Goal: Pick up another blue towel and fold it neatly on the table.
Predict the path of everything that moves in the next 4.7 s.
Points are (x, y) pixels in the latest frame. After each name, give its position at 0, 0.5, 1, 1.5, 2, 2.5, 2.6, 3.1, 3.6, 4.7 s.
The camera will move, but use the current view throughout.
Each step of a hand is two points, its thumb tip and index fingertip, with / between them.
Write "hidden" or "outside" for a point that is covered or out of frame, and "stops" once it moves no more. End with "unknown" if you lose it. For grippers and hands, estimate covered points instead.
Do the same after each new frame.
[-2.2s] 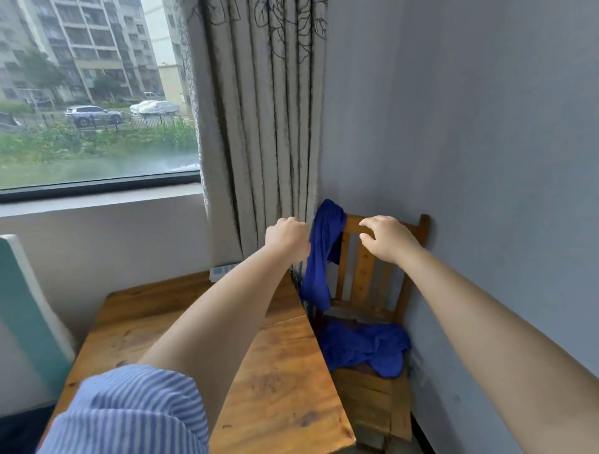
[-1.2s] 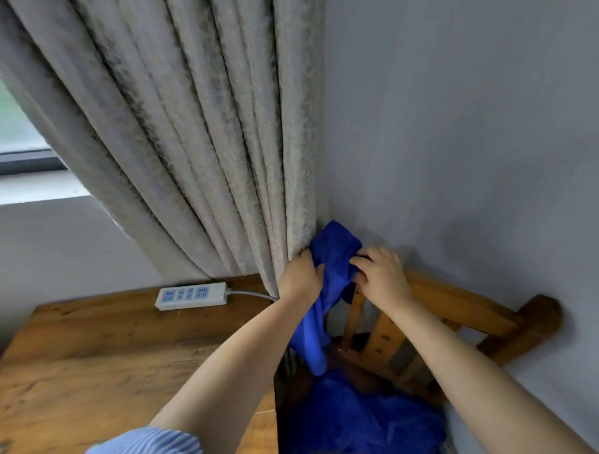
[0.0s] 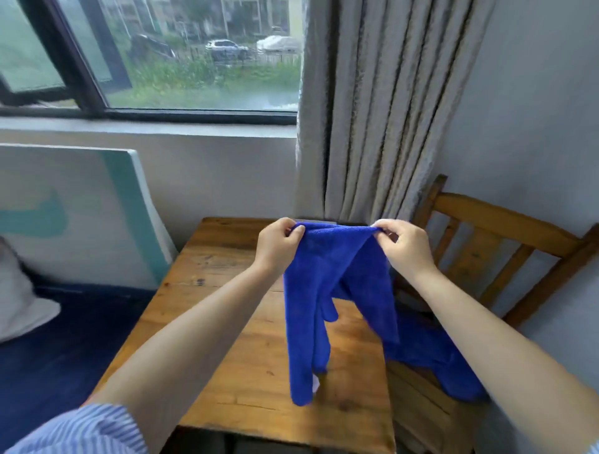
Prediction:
blue towel: (332, 276) (202, 301) (233, 304) (242, 332) (231, 341) (233, 340) (232, 340) (226, 335) (234, 340) (217, 312)
left hand: (299, 225)/(300, 235) (139, 229)/(140, 236) (211, 280)/(210, 286) (214, 314)/(212, 313) (161, 354)/(160, 356) (185, 342)/(177, 349) (182, 345)/(174, 350) (178, 296)/(169, 295) (192, 353)/(197, 357) (154, 248)/(157, 252)
right hand: (378, 233)/(370, 229) (234, 234)/(226, 232) (263, 277)/(260, 275) (275, 326)/(282, 326) (273, 334)/(276, 342) (264, 345)/(271, 349) (263, 345)/(269, 349) (271, 327)/(276, 329) (266, 350)/(271, 352) (272, 266)/(273, 271)

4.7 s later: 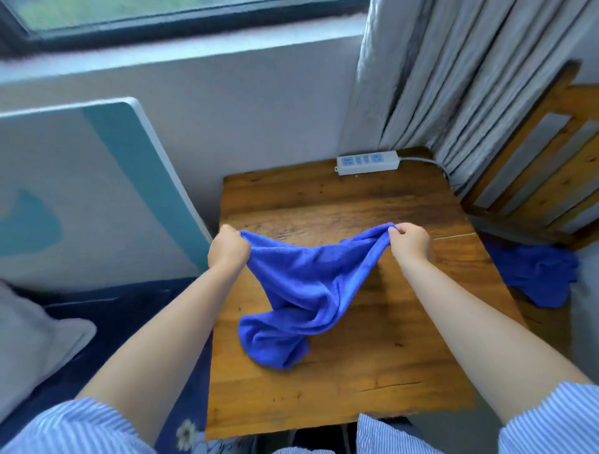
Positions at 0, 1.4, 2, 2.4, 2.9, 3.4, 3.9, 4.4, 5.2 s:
blue towel: (307, 286) (326, 303) (327, 326) (330, 317) (329, 308) (329, 314) (332, 307) (333, 311) (336, 313)
left hand: (230, 235)/(230, 238) (257, 363)/(259, 367) (248, 319)/(250, 325) (249, 270)/(254, 261) (254, 274)/(261, 272) (258, 263)/(260, 261) (268, 254)/(267, 258) (268, 252)/(269, 254) (266, 252)/(265, 258)
right hand: (395, 226)/(390, 230) (422, 354)/(416, 344) (387, 296)/(391, 303) (361, 237)/(352, 232) (359, 241)/(355, 243) (373, 283)/(367, 287) (350, 251)/(349, 252) (377, 243)/(382, 248) (381, 239)/(382, 241)

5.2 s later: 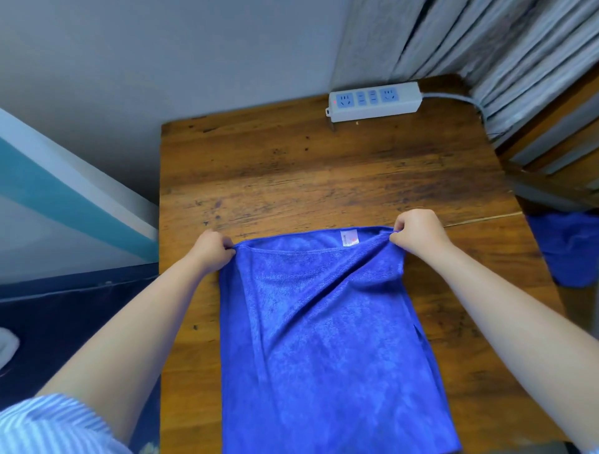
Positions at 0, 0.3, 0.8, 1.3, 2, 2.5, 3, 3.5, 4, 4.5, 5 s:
blue towel: (329, 337) (329, 337) (326, 355) (337, 272) (461, 335) (403, 318) (318, 177) (318, 288) (322, 295) stops
left hand: (230, 247)/(229, 253) (231, 245)/(232, 250) (190, 256)/(203, 244) (6, 201)/(78, 185) (52, 315)/(74, 267) (53, 293)/(90, 239) (78, 232)/(117, 215) (204, 393)/(218, 385) (234, 419)/(243, 400) (271, 306)/(270, 300) (294, 223)/(284, 205)
right hand: (394, 230)/(394, 231) (394, 224)/(393, 225) (425, 243)/(434, 247) outside outside outside (562, 145)/(523, 134) (457, 373)/(456, 390) (441, 397)/(427, 384) (391, 303)/(385, 293) (316, 233)/(315, 214)

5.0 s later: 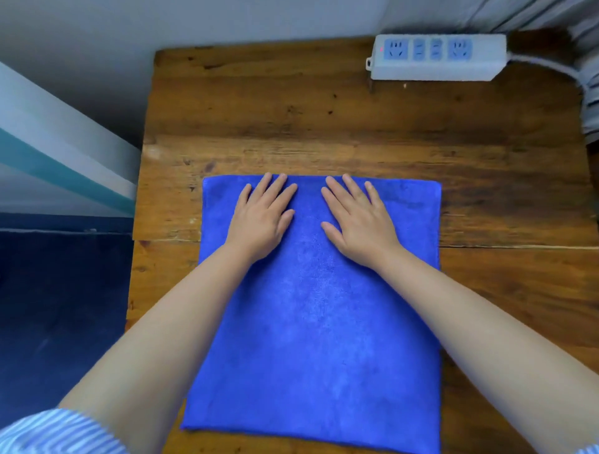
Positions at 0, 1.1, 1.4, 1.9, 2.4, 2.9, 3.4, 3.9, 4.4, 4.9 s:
blue towel: (318, 300) (314, 306) (314, 332) (304, 398) (306, 383) (307, 383) (311, 374) (311, 374) (311, 374) (341, 382)
left hand: (296, 208)/(290, 181) (233, 188)/(233, 173) (207, 233)/(210, 229) (174, 396)/(185, 395) (167, 441)/(187, 439) (196, 447)/(188, 444) (291, 347)/(291, 306) (241, 325)/(225, 283) (307, 343)/(311, 298) (417, 345)/(423, 312)
right hand: (322, 225)/(327, 199) (427, 190)/(424, 176) (469, 241)/(456, 238) (480, 444)/(470, 430) outside outside (303, 349)/(302, 311) (392, 336)/(408, 291) (407, 413)/(445, 387) (406, 431)/(424, 426)

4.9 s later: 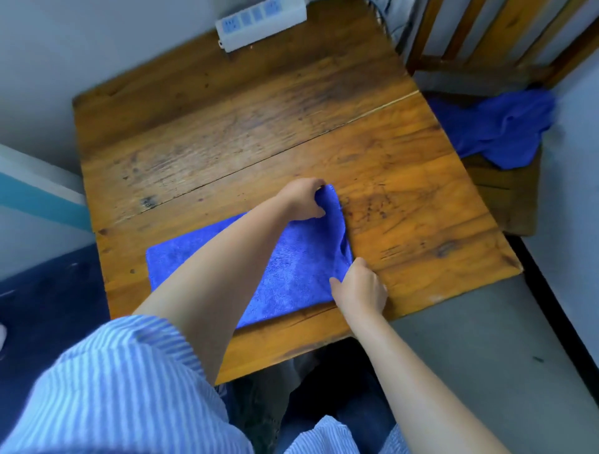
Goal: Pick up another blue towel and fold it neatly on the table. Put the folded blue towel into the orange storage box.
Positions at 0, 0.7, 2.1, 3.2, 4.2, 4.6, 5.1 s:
blue towel: (276, 262) (342, 202) (308, 240) (317, 236) outside outside hidden
left hand: (319, 210)/(320, 190) (313, 104)/(334, 98) (257, 245)/(252, 236) (259, 246)/(249, 252) outside unknown
right hand: (335, 275)/(351, 270) (434, 140)/(430, 136) (337, 264)/(333, 263) (283, 178)/(290, 170) (170, 443)/(138, 433) outside unknown

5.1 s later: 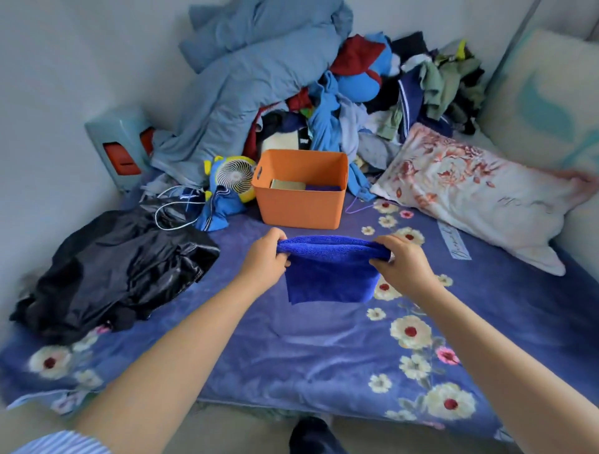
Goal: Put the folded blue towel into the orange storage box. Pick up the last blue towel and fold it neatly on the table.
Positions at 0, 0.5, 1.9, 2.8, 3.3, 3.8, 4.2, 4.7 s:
blue towel: (331, 268) (295, 155) (318, 188) (321, 188) (321, 188) (321, 188) (321, 188) hidden
left hand: (281, 250)/(286, 247) (272, 166)/(270, 160) (306, 182)/(303, 184) (311, 189)/(310, 181) (308, 143)/(305, 143) (328, 109)/(332, 104) (460, 176)/(467, 167) unknown
right hand: (376, 259)/(371, 242) (333, 171)/(328, 162) (335, 182)/(337, 180) (326, 188)/(335, 182) (338, 142)/(336, 140) (380, 103)/(379, 91) (551, 204)/(566, 179) unknown

